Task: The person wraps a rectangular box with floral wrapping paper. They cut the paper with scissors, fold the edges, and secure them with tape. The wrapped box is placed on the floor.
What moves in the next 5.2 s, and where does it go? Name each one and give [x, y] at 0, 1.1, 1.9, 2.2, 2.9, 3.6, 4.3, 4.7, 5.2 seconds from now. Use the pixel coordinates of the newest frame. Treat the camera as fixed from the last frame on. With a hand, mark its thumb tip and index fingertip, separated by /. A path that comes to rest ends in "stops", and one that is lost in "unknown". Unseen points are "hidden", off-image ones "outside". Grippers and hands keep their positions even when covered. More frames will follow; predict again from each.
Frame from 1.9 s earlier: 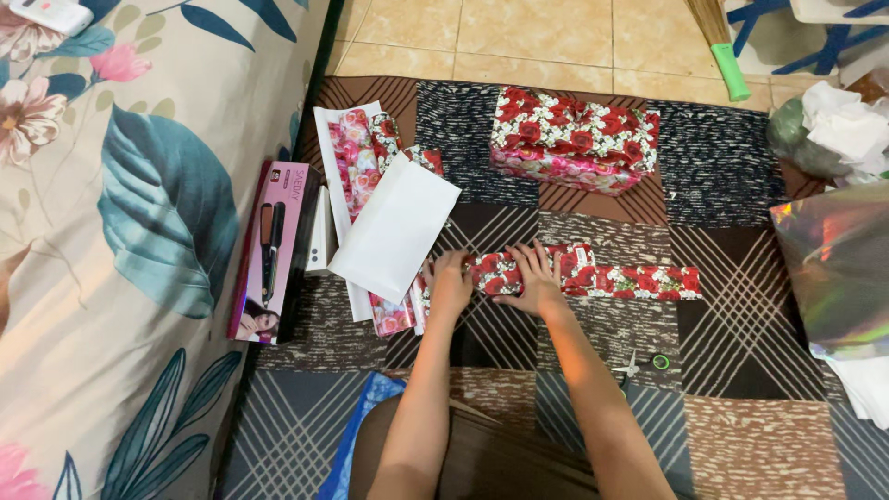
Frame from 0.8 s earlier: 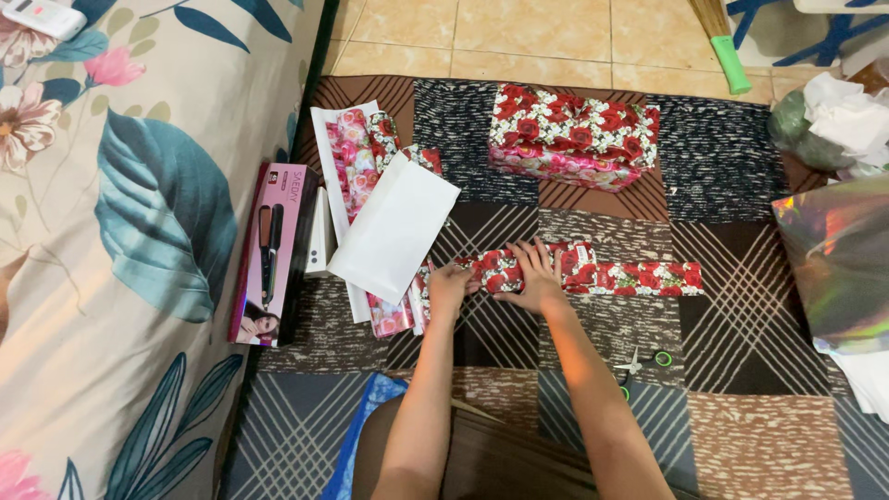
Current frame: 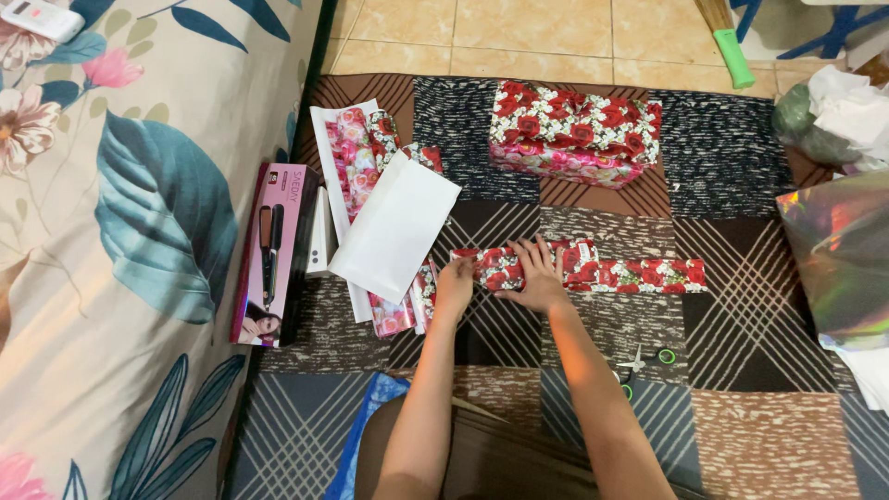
long narrow box in red floral wrapping paper: [524, 265] [502, 247] [520, 254] [527, 261] [522, 264] [495, 248] [504, 257] stops
left hand: [469, 262]/[472, 259] [531, 305]/[508, 233] [532, 298]/[506, 231] [534, 303]/[518, 239] [532, 301]/[514, 237] [497, 263]/[476, 229] [504, 270]/[514, 236] [502, 265]/[513, 238] [506, 271]/[517, 240]
right hand: [494, 299]/[511, 241] [503, 273]/[512, 230] [540, 219]/[549, 227] [541, 214]/[558, 218] [545, 250]/[538, 232] [538, 242]/[548, 229] [539, 273]/[561, 241] [591, 277]/[601, 273] [559, 285]/[574, 254]

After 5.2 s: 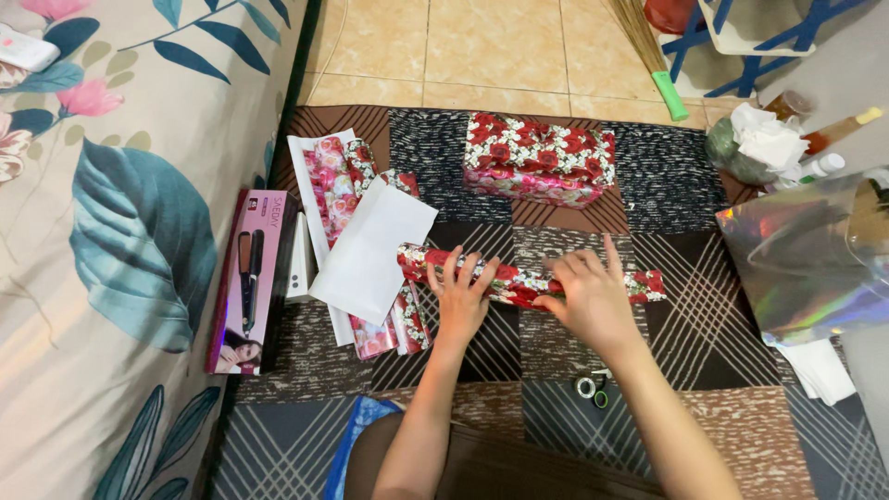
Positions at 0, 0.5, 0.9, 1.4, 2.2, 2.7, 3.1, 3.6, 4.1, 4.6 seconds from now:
long narrow box in red floral wrapping paper: [489, 278] [487, 275] [487, 265] [490, 266] [491, 262] [506, 272] [507, 292] [546, 303] [618, 356] [611, 309]
left hand: [485, 292]/[496, 261] [483, 292]/[483, 251] [500, 285]/[469, 244] [502, 290]/[469, 247] [506, 292]/[468, 247] [515, 312]/[489, 254] [509, 318]/[492, 261] [532, 326]/[508, 261] [583, 354]/[556, 289] [611, 347]/[539, 302]
right hand: [539, 300]/[551, 271] [603, 256]/[605, 255] [546, 257]/[559, 250] [537, 246]/[542, 247] [529, 258]/[555, 235] [536, 261]/[538, 232] [558, 316]/[557, 305] [619, 366]/[626, 356] [720, 471]/[729, 431] [655, 376]/[667, 306]

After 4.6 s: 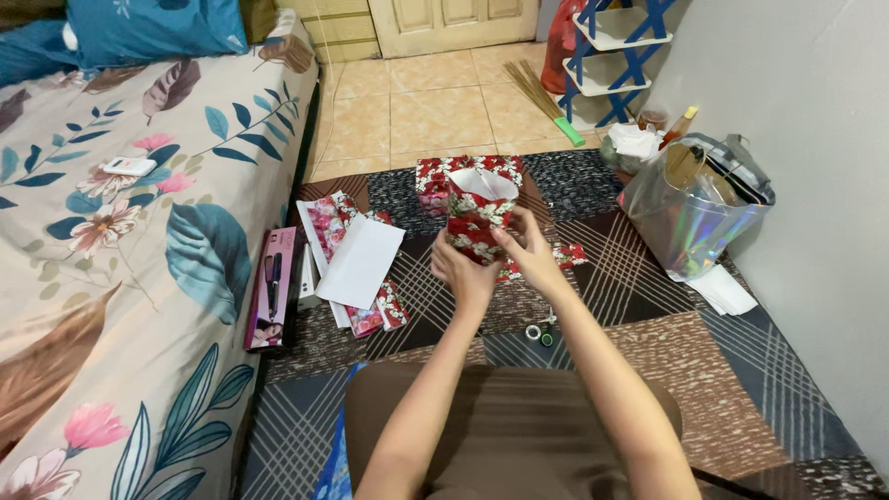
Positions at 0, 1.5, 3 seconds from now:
long narrow box in red floral wrapping paper: [479, 218] [480, 262] [465, 260]
left hand: [503, 258]/[444, 230] [481, 265]/[473, 244] [460, 262]/[453, 252]
right hand: [494, 232]/[504, 205] [514, 238]/[525, 229] [468, 256]/[473, 252]

